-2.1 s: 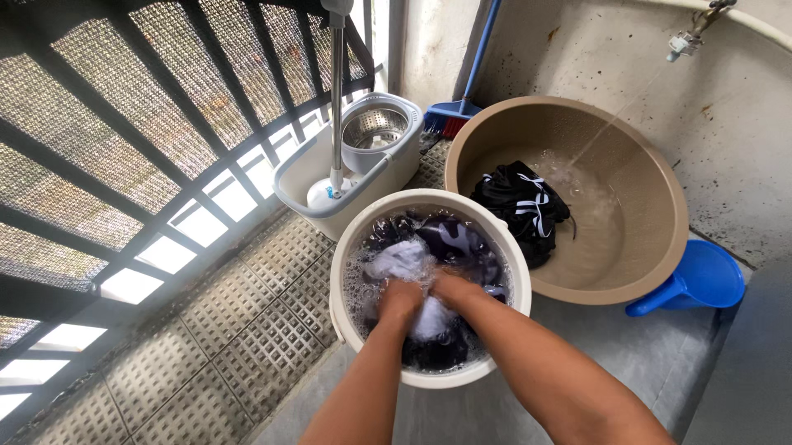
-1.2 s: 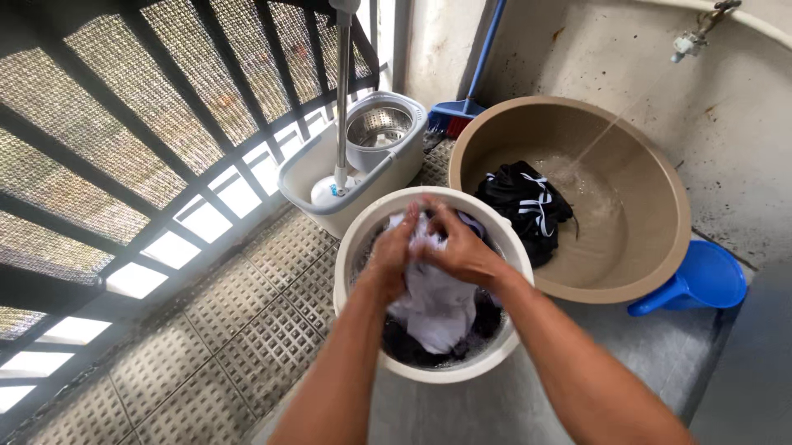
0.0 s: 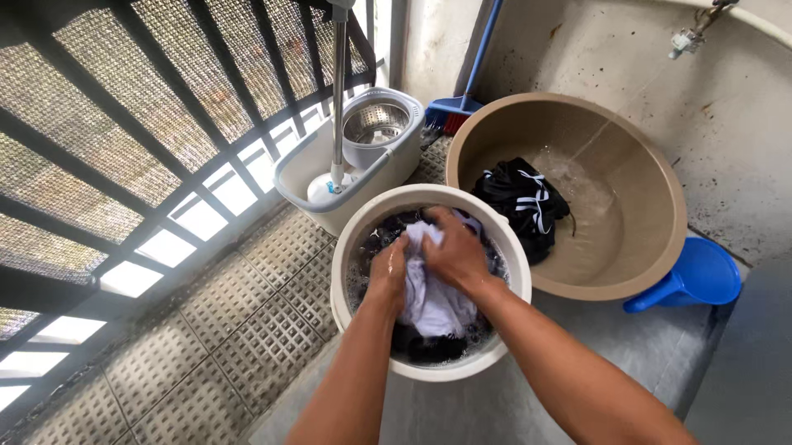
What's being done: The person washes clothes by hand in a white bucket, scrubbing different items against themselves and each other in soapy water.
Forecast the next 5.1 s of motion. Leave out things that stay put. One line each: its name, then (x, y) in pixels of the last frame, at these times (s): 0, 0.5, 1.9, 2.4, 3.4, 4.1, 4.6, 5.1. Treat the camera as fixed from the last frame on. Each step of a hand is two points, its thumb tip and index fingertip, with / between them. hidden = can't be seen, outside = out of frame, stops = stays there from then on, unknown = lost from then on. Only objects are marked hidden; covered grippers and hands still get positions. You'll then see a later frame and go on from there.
white printed shirt: (431, 287) (436, 307) (438, 272) (433, 283) (448, 255) (414, 269) (412, 270) (421, 253)
left hand: (404, 239)/(413, 245) (410, 267)/(405, 279) (436, 261)/(425, 265) (408, 245)/(433, 248) (400, 217)/(426, 223) (408, 252)/(406, 256) (417, 283)/(411, 287) (394, 233)/(425, 242)
right hand: (421, 240)/(425, 223) (423, 256)/(421, 254) (441, 235)/(442, 217) (410, 223)/(417, 228) (509, 230)/(490, 204) (418, 271)/(421, 255) (429, 292)/(430, 284) (402, 262)/(409, 259)

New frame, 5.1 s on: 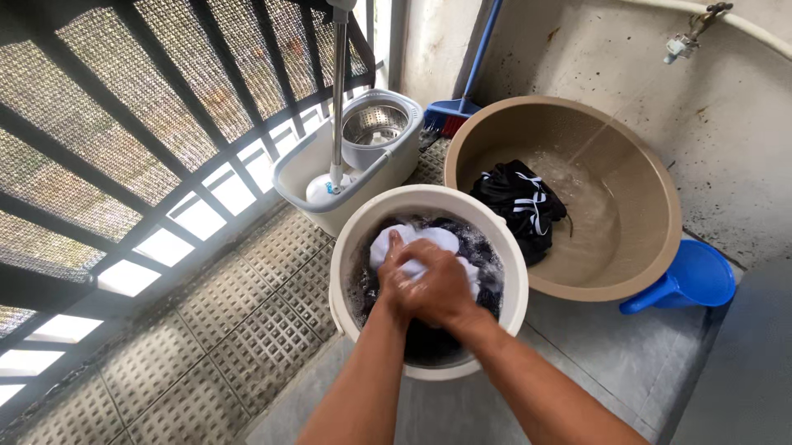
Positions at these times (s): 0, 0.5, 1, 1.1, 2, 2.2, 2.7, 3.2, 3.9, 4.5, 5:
white printed shirt: (421, 253) (425, 271) (411, 270) (400, 261) (419, 255) (429, 261) (409, 276) (422, 274) (433, 267) (429, 274) (409, 262)
left hand: (394, 234)/(425, 243) (415, 233)/(430, 247) (413, 264)/(401, 276) (417, 263)/(404, 271) (416, 235)/(438, 241) (427, 238)/(443, 248) (410, 266)/(410, 270) (395, 245)/(411, 254) (409, 236)/(425, 249) (422, 252)/(427, 265) (423, 287)/(410, 286)
right hand: (402, 262)/(409, 259) (420, 241)/(424, 246) (420, 291)/(419, 264) (423, 294)/(424, 272) (408, 260)/(419, 244) (424, 240)/(429, 240) (421, 280)/(418, 266) (423, 243)/(421, 240) (435, 202)/(430, 209) (441, 203)/(452, 209) (445, 303)/(437, 289)

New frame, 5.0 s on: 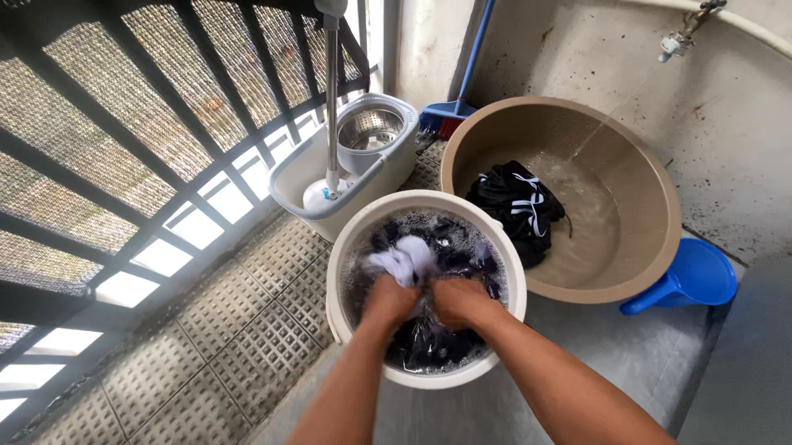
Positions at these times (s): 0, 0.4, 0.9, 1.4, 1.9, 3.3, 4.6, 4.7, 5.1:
white printed shirt: (403, 263) (410, 274) (423, 275) (408, 281) (415, 283) (466, 229) (421, 281) (427, 278) (418, 276)
left hand: (418, 288)/(405, 287) (416, 265)/(419, 268) (392, 231)/(417, 241) (411, 278)/(385, 281) (411, 300)/(383, 289) (478, 215)/(483, 167) (377, 242)/(404, 238) (380, 236)/(404, 236) (361, 236)/(416, 237)
right hand: (441, 303)/(432, 290) (441, 310)/(443, 297) (439, 241)/(439, 236) (424, 281)/(429, 262) (436, 263)/(437, 252) (414, 298)/(430, 248) (431, 270)/(429, 232) (441, 265)/(435, 231) (417, 275)/(426, 238)

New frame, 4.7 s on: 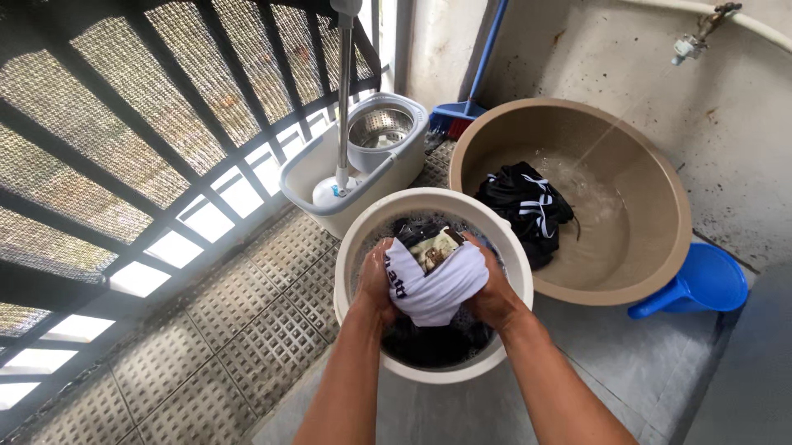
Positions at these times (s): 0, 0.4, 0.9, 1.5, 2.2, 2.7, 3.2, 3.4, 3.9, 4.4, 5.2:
white printed shirt: (433, 277) (425, 275) (421, 273) (435, 268) (458, 267) (430, 268) (431, 272) (434, 274) (498, 196) (611, 199) (582, 233)
plain black garment: hidden hidden hidden hidden hidden hidden hidden hidden hidden (432, 335) (417, 309)
left hand: (387, 235)/(411, 235) (369, 234)/(423, 236) (378, 232)/(400, 229) (414, 237)/(423, 224) (478, 286)/(487, 287) (481, 314)/(490, 308) (490, 315)/(499, 313) (489, 316)/(496, 315) (419, 205)/(432, 220) (451, 318)/(425, 286) (393, 284)/(384, 266)
right hand: (447, 264)/(442, 231) (424, 274)/(433, 237) (449, 298)/(433, 235) (454, 233)/(440, 239) (435, 244)/(422, 251) (436, 271)/(427, 272) (436, 277)/(426, 279) (437, 275)/(426, 278) (527, 160)/(528, 142) (646, 180)/(646, 175) (450, 321)/(453, 320)

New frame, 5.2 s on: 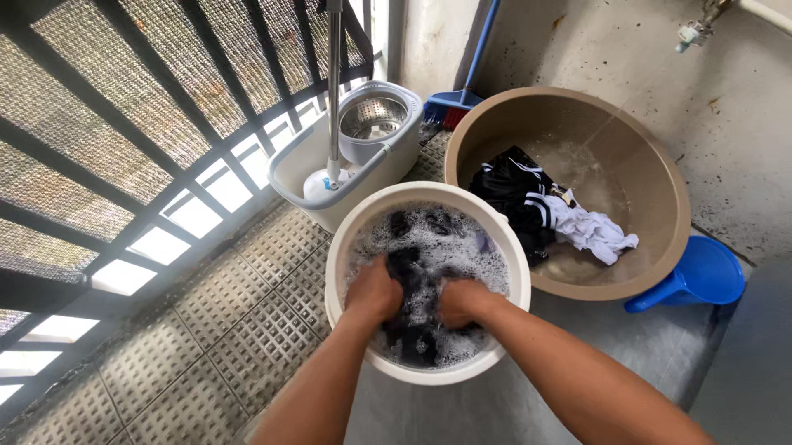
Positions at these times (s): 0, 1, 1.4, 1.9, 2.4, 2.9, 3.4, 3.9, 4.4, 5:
plain black garment: (415, 303) (435, 275) (427, 302) (418, 282) (428, 311) (418, 294) (428, 315) (424, 306) stops
left hand: (390, 278)/(381, 259) (444, 289)/(432, 264) (433, 306)/(423, 288) (414, 197)/(396, 229) (424, 230)/(441, 255) (405, 251)/(403, 251) (403, 265)/(397, 266) (403, 230)/(426, 239) (403, 224)/(420, 241) (408, 258)/(403, 257)
right hand: (448, 315)/(451, 314) (440, 233)/(436, 215) (451, 289)/(443, 282) (448, 269)/(448, 256) (416, 233)/(419, 248) (419, 255)/(422, 228) (425, 274)/(423, 266) (392, 244)/(402, 245) (409, 224)/(416, 234) (425, 249)/(427, 250)

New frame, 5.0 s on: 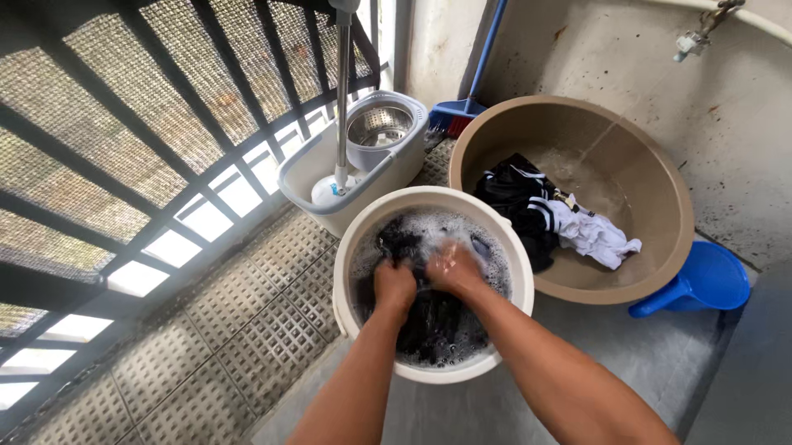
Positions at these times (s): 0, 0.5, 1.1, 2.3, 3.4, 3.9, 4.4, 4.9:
plain black garment: (428, 307) (435, 291) (432, 265) (425, 313) (418, 302) (420, 315) (429, 309) (430, 280)
left hand: (410, 261)/(405, 261) (423, 235)/(429, 247) (414, 199)/(436, 210) (414, 269)/(404, 285) (402, 240)/(405, 256) (408, 270)/(400, 272) (395, 230)/(433, 238) (411, 225)/(416, 225)
right hand: (427, 252)/(429, 253) (419, 200)/(425, 210) (457, 276)/(450, 254) (430, 284)/(427, 279) (413, 237)/(423, 240) (421, 271)/(423, 268) (396, 232)/(413, 237) (458, 236)/(460, 218)

